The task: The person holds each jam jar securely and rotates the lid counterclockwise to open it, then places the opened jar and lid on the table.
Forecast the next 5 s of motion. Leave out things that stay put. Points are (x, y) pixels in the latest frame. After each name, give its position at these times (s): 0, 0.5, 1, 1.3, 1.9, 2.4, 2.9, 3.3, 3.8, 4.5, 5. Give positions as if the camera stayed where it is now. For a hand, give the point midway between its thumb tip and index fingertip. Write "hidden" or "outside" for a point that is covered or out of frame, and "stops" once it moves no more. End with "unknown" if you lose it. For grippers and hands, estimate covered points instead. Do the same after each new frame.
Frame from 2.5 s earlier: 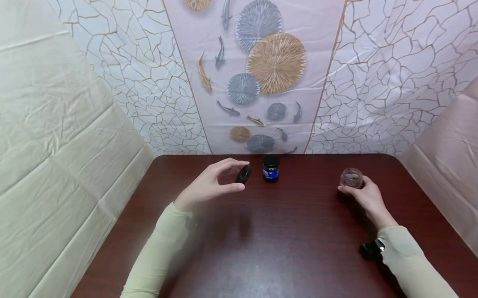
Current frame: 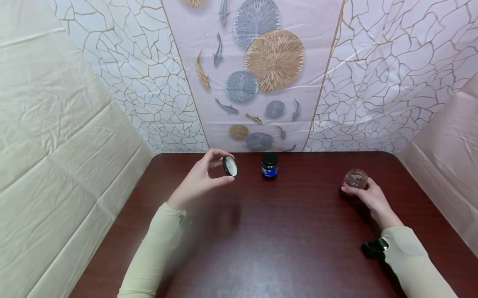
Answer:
black jar lid with white underside: (230, 166) (223, 162) (211, 162) (203, 165) (197, 172) (194, 176) (196, 180) (195, 184) (194, 186) (198, 182) (200, 179)
left hand: (236, 167) (229, 163) (215, 163) (207, 165) (202, 172) (199, 175) (200, 180) (200, 184) (198, 187) (198, 186) (203, 181)

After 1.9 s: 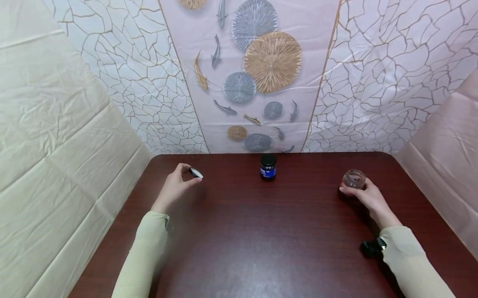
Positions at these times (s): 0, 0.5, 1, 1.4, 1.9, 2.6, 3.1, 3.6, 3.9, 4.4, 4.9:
black jar lid with white underside: (196, 173) (193, 177) (194, 181) (193, 185) (192, 187) (197, 182) (199, 180) stops
left hand: (201, 173) (198, 176) (199, 181) (198, 184) (196, 188) (197, 187) (202, 182) (205, 182) (202, 182) (198, 179) (197, 170)
right hand: (349, 182) (349, 181) (349, 182) (351, 181) (351, 182) (349, 182) (349, 182) (350, 181) (350, 181) (351, 179) (363, 167)

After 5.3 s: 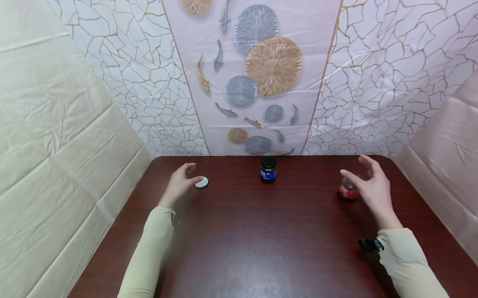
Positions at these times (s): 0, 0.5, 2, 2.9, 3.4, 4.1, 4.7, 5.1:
blue-label jam jar with black lid: (268, 169) (268, 169) (268, 169) (269, 168) (269, 168) (269, 168) (274, 162) (278, 149)
left hand: (205, 170) (216, 168) (236, 177) (237, 178) (237, 178) (238, 179) (240, 179) (243, 180)
right hand: (356, 161) (340, 159) (282, 164) (271, 168) (270, 169) (270, 169) (276, 163) (277, 152)

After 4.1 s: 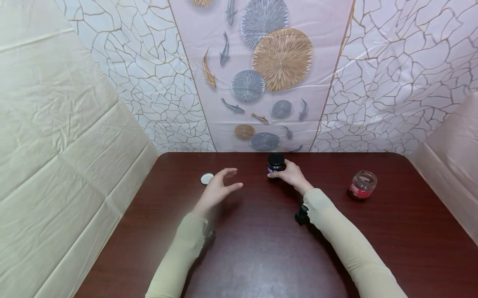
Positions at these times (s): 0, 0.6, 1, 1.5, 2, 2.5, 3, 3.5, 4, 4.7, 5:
blue-label jam jar with black lid: (276, 166) (282, 160) (285, 146) (285, 137) (288, 138) (287, 141) (283, 151) (279, 162) (275, 169) (271, 180) (268, 184)
left hand: (245, 177) (247, 177) (250, 178) (251, 180) (254, 181) (255, 182) (255, 181) (254, 172) (259, 155) (271, 163) (274, 172)
right hand: (277, 167) (283, 160) (285, 149) (283, 140) (287, 139) (285, 144) (281, 153) (278, 162) (275, 171) (270, 181) (267, 187)

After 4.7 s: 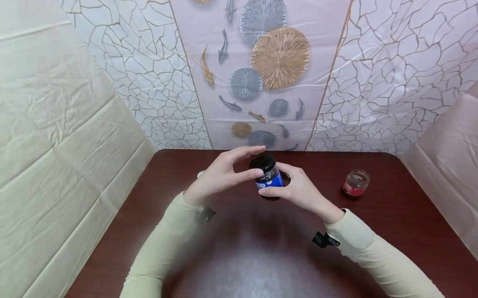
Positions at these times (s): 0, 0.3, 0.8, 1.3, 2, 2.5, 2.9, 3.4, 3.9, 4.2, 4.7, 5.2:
blue-label jam jar with black lid: (267, 176) (265, 181) (263, 180) (263, 180) (261, 180) (260, 180) (259, 180) (260, 180) (256, 193) (255, 194) stops
left hand: (268, 160) (271, 168) (272, 171) (271, 171) (269, 173) (268, 174) (267, 173) (268, 173) (271, 186) (268, 190) stops
right hand: (266, 178) (263, 184) (262, 185) (261, 184) (260, 184) (258, 185) (257, 185) (258, 184) (256, 197) stops

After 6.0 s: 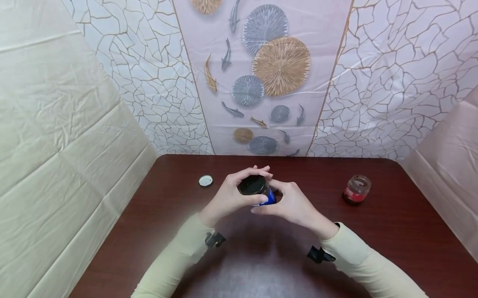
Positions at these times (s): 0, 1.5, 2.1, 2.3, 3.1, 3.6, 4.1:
left hand: (273, 186) (268, 184) (267, 190) stops

